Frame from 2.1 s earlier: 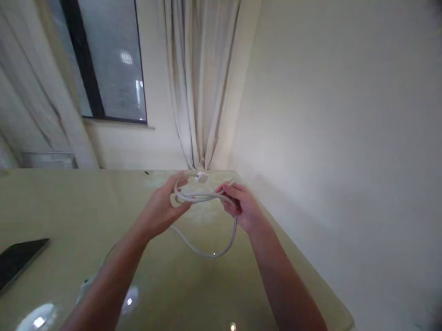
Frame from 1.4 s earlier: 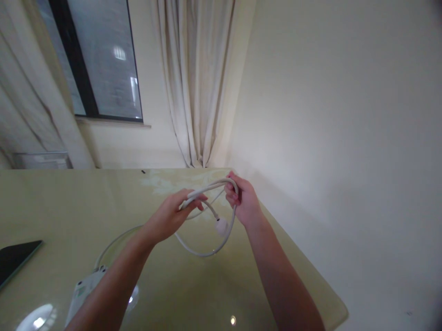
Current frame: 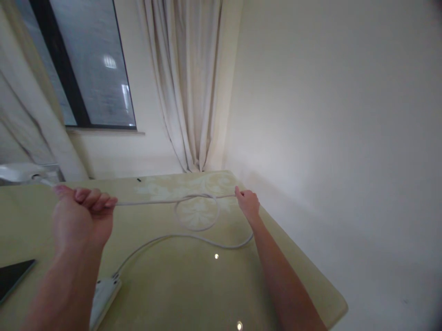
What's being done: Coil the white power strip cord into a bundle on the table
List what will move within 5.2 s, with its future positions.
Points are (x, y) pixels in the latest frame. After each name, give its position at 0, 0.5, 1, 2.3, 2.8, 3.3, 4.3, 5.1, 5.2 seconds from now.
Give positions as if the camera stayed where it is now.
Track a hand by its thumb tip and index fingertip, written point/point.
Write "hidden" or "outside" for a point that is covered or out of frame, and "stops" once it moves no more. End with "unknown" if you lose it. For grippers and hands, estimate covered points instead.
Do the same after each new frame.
white power strip with cord: (178, 211) (175, 226) (186, 227) (183, 273) (168, 223) (188, 225) (190, 210) (194, 223) (192, 223)
left hand: (61, 171)/(76, 201) (90, 172)/(97, 187) (186, 190)/(189, 195) (101, 176)/(104, 191) (126, 174)/(139, 180) (170, 186)/(167, 195) (183, 194)/(170, 212) (195, 195)/(197, 205) (194, 198)/(195, 201)
right hand: (237, 186)/(238, 199) (244, 181)/(246, 197) (187, 208)/(184, 209) (251, 169)/(246, 184) (237, 177)/(230, 171) (214, 191)/(206, 192) (208, 190)/(204, 194) (195, 209)/(197, 187) (193, 208)/(194, 190)

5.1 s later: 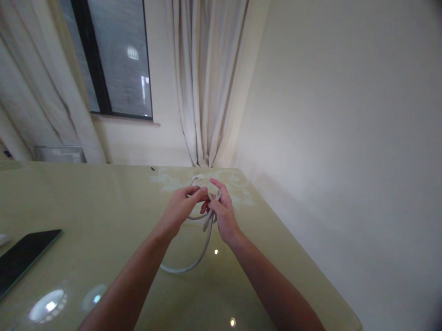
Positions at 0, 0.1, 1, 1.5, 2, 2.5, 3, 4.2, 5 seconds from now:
white power strip with cord: (204, 216) (203, 216) (205, 216) (209, 218) (203, 220) (197, 225) (186, 222) (246, 231) (220, 223)
left hand: (208, 188)/(209, 198) (207, 191)/(207, 195) (117, 174)/(124, 174) (206, 181)/(206, 186) (217, 189)/(210, 182) (214, 192)/(210, 194) (195, 182)/(195, 186) unknown
right hand: (207, 203)/(210, 180) (205, 201)/(207, 183) (280, 170)/(278, 176) (227, 179)/(221, 181) (219, 181)/(213, 188) (218, 185)/(214, 185) (203, 213)/(196, 215) (392, 239)/(370, 258) (273, 168)/(260, 188)

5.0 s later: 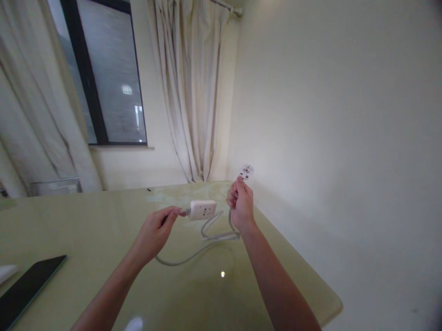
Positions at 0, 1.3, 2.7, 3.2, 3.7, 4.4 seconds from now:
white power strip with cord: (206, 225) (216, 238) (175, 220) (157, 233) (170, 230) (165, 245)
left hand: (182, 208)/(186, 214) (210, 259)/(216, 242) (121, 199)/(123, 204) (109, 192)/(111, 196) (161, 192)/(163, 193) (161, 188)/(162, 187)
right hand: (240, 175)/(236, 193) (226, 171)/(226, 190) (267, 172)/(259, 182) (251, 169)/(247, 179) (185, 215)/(188, 218) (150, 249)/(152, 244)

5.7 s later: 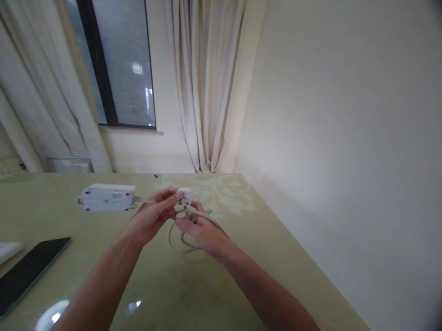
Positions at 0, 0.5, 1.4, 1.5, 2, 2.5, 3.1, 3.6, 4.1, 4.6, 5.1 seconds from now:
white power strip with cord: (173, 213) (170, 234) (209, 256) (210, 262) (210, 283) (205, 269) (194, 272) (192, 262) (189, 275) (190, 273) (191, 279)
left hand: (182, 194)/(181, 194) (188, 190)/(186, 193) (153, 226)/(158, 229) (157, 230)/(163, 231) (156, 291)/(183, 254) (173, 276)/(168, 263) (163, 273)/(155, 270) (161, 251)/(157, 256) (154, 270)/(150, 276) (161, 289)/(167, 281) (150, 304)/(163, 297)
right hand: (173, 225)/(178, 207) (180, 214)/(182, 210) (292, 218)/(284, 225) (283, 224)/(274, 229) (265, 226)/(255, 231) (268, 221)/(258, 225) (243, 207)/(236, 211) (183, 289)/(225, 224) (203, 273)/(201, 235) (206, 256)/(207, 227) (203, 250)/(210, 222)

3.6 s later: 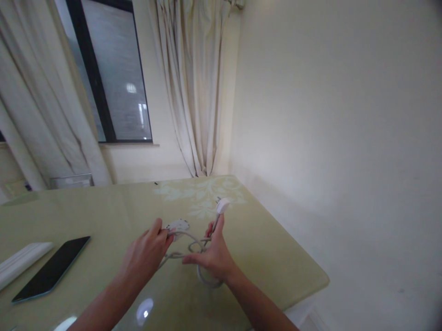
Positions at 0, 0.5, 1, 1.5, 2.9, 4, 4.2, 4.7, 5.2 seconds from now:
white power strip with cord: (192, 241) (190, 250) (192, 254) (193, 258) (192, 235) (189, 229) (171, 221) (147, 216) (141, 213)
left hand: (167, 235)/(164, 241) (164, 246)/(161, 253) (170, 256)/(174, 253) (162, 276)/(172, 272) (155, 222)/(156, 226) (177, 223)/(188, 216) (161, 216)/(171, 212) (168, 221)/(174, 209) (146, 229)/(158, 218)
right hand: (186, 257)/(216, 211) (201, 247)/(199, 222) (203, 239)/(204, 218) (201, 235)/(206, 214) (244, 197)/(243, 195) (202, 202)/(197, 206) (213, 218)/(209, 219) (209, 228)/(206, 227) (212, 227)/(209, 228)

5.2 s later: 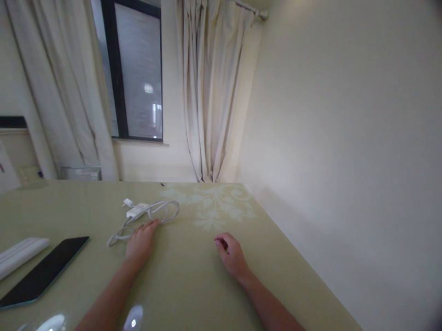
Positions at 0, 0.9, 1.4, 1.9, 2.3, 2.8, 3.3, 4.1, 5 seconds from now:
white power strip with cord: (143, 216) (189, 234) (195, 226) (196, 220) (191, 212) (197, 214) (199, 207) (201, 210) (220, 206)
left hand: (146, 235)/(159, 223) (188, 255)/(189, 260) (192, 245)/(194, 245) (191, 219)/(188, 206) (190, 210)/(191, 208) (197, 203)/(198, 204) (184, 196)/(189, 198) (185, 201)/(182, 199) (203, 209)/(202, 212)
right hand: (217, 242)/(214, 243) (225, 223)/(222, 222) (194, 230)/(202, 223) (199, 219)/(201, 217) (198, 215)/(200, 215) (207, 206)/(206, 210) (204, 207)/(204, 207) (209, 196)/(207, 198) (226, 182)/(228, 183)

